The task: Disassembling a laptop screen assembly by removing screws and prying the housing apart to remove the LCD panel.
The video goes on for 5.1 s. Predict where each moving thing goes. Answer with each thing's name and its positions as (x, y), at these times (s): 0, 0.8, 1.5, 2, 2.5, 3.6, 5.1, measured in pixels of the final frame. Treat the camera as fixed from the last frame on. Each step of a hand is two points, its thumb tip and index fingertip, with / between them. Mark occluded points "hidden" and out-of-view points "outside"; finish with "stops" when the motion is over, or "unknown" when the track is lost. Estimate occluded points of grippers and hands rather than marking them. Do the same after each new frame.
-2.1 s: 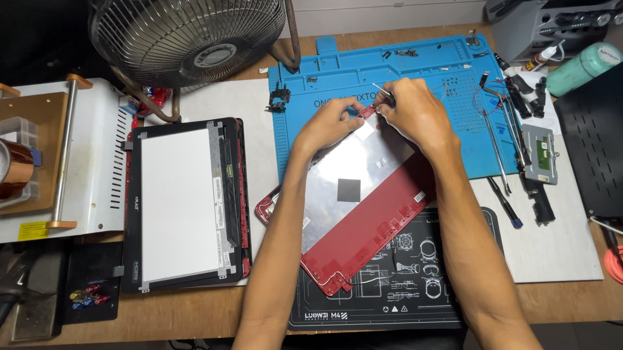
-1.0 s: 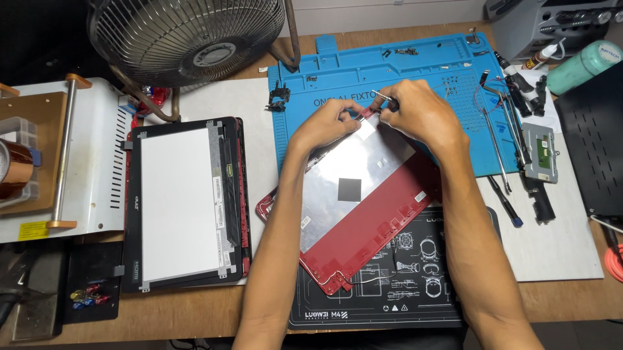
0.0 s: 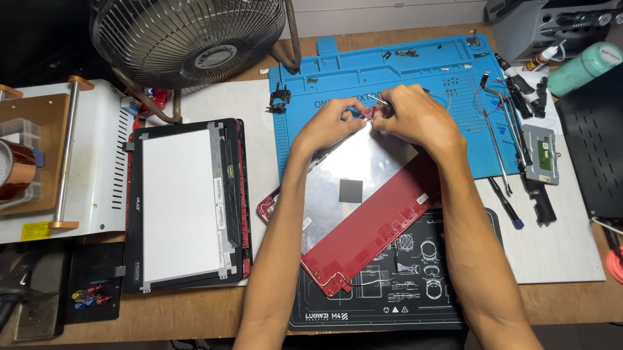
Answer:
red laptop lid with silver foil lining: (352, 194) (358, 197) (350, 179) stops
small black-handled screwdriver: (384, 104) (391, 104) (397, 99) (392, 103) stops
left hand: (360, 125)/(366, 116) (361, 137)/(364, 133) (355, 124)/(368, 112) (365, 125)/(373, 118) stops
right hand: (378, 125)/(388, 125) (383, 120)/(387, 121) (392, 120)/(393, 116) (387, 125)/(389, 122) (382, 129)/(387, 125) (383, 129)/(390, 124) (380, 124)/(388, 121)

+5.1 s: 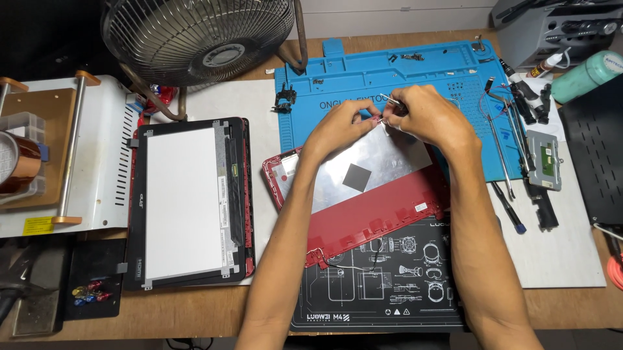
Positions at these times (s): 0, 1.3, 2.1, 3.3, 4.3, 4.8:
left hand: (372, 128)/(380, 122) (371, 126)/(378, 122) (372, 127)/(378, 123) (370, 135)/(365, 135) (369, 126)/(369, 124) (371, 127)/(371, 124)

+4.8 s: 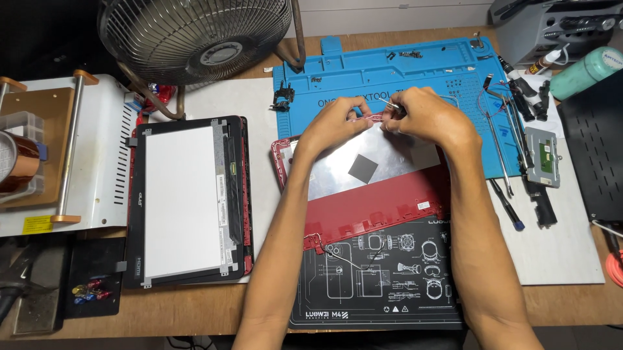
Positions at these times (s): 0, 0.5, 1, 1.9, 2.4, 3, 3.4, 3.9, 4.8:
red laptop lid with silver foil lining: (363, 174) (364, 174) (366, 174) (371, 173) (376, 173) (377, 174) (378, 175) stops
small black-handled screwdriver: (396, 108) (399, 105) (385, 113) (384, 115) (384, 114) (384, 115) (386, 115) (392, 113) (384, 117)
left hand: (369, 124)/(370, 121) (358, 129)/(358, 127) (351, 126)/(357, 123) (352, 127)/(357, 123) (361, 126)/(366, 122) (361, 127)/(368, 123) (363, 129)/(368, 124) (346, 133)/(349, 130) (346, 126)/(352, 124)
right hand: (383, 132)/(395, 128) (385, 124)/(391, 124) (375, 129)/(382, 130) (372, 134)/(385, 132) (371, 134)/(384, 131) (375, 137)/(388, 135) (377, 136)/(388, 136) (381, 133)/(392, 134) (373, 138)/(384, 138)

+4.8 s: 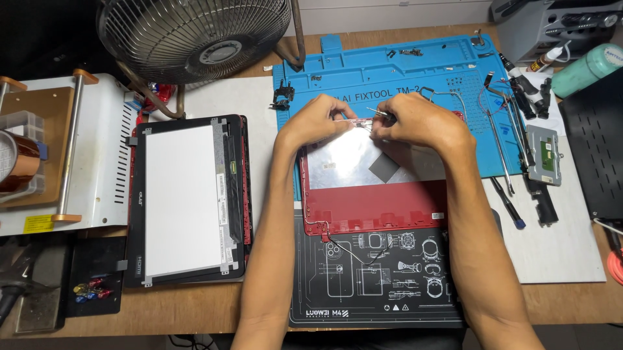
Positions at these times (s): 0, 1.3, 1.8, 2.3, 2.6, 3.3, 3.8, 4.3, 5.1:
red laptop lid with silver foil lining: (383, 174) (405, 146) (375, 164) (381, 159) (388, 172) (390, 197) (393, 188) stops
small black-handled screwdriver: (385, 116) (433, 78) (430, 112) (420, 87) (355, 115) (320, 145) (342, 131) (351, 120) (353, 117)
white and black antenna wire: (328, 233) (328, 233) (328, 233) (328, 233) (328, 233) (305, 168) (341, 157) (333, 126) (334, 123)
left hand: (347, 125)/(353, 123) (333, 139)/(338, 121) (330, 100)/(328, 96) (317, 90)/(324, 82) (326, 104)/(334, 97) (336, 115)/(344, 110) (332, 111)/(344, 107) (330, 119)/(345, 106) (332, 120)/(346, 106)
right hand: (374, 137)/(384, 136) (418, 92)/(418, 93) (414, 128)/(420, 134) (421, 97)/(421, 101) (342, 126)/(336, 121) (316, 159)/(318, 154) (332, 146)/(331, 149) (343, 135)/(346, 132) (344, 127)/(348, 125)

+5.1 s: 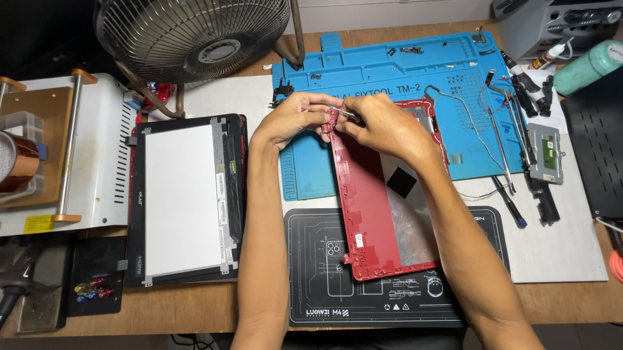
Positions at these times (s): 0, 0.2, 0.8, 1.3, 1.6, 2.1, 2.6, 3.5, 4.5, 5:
small black-handled screwdriver: (352, 117) (351, 124) (352, 121) (356, 117) (355, 113) (360, 107) (357, 124) (361, 116) (352, 116) (346, 115)
left hand: (331, 120)/(345, 105) (331, 120)/(345, 105) (331, 120)/(344, 105) (333, 120)/(347, 104) (333, 120)/(347, 104) (328, 122)/(343, 106) (340, 134)/(349, 109) (337, 126)/(350, 107) (328, 121)/(345, 110) (331, 122)/(346, 112)
right hand: (343, 126)/(348, 124) (345, 138)/(349, 134) (346, 135)/(349, 133) (347, 126)/(350, 128) (348, 122)/(352, 124) (353, 119)/(358, 118) (348, 142)/(356, 141) (352, 130)/(360, 128) (341, 128)/(349, 128) (337, 125)/(347, 125)

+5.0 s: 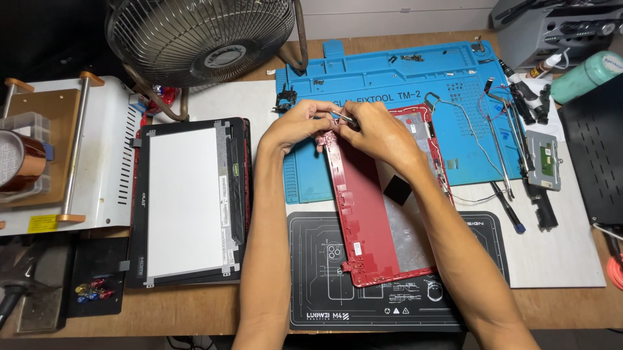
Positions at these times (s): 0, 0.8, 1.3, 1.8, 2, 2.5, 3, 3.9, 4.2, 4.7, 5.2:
red laptop lid with silver foil lining: (392, 192) (393, 193) (391, 195) (392, 195) (392, 195) (392, 195) (385, 202) stops
small black-handled screwdriver: (349, 121) (352, 118) (360, 126) (363, 125) (384, 108) (372, 109) (357, 118) stops
white and black antenna wire: (336, 124) (337, 124) (345, 130) (357, 158) (348, 163) (348, 163) (333, 174) (333, 174) (333, 176) (333, 171) (328, 179)
left hand: (333, 127)/(348, 118) (333, 124)/(343, 119) (338, 128)/(347, 123) (350, 130)/(345, 125) (350, 129)/(346, 124) (346, 129)/(349, 120) (339, 136)/(346, 129) (338, 134)/(347, 131) (338, 135)/(345, 132) (337, 137)/(343, 134) (342, 140)/(345, 135)
right hand: (340, 130)/(349, 131) (343, 127)/(352, 129) (351, 141)/(361, 142) (352, 140)/(356, 143) (373, 120)/(376, 119) (361, 121)/(356, 118) (349, 131)/(343, 124) (354, 132)/(347, 118) (352, 133)/(347, 127) (354, 132)/(350, 126) (355, 135)/(348, 119)

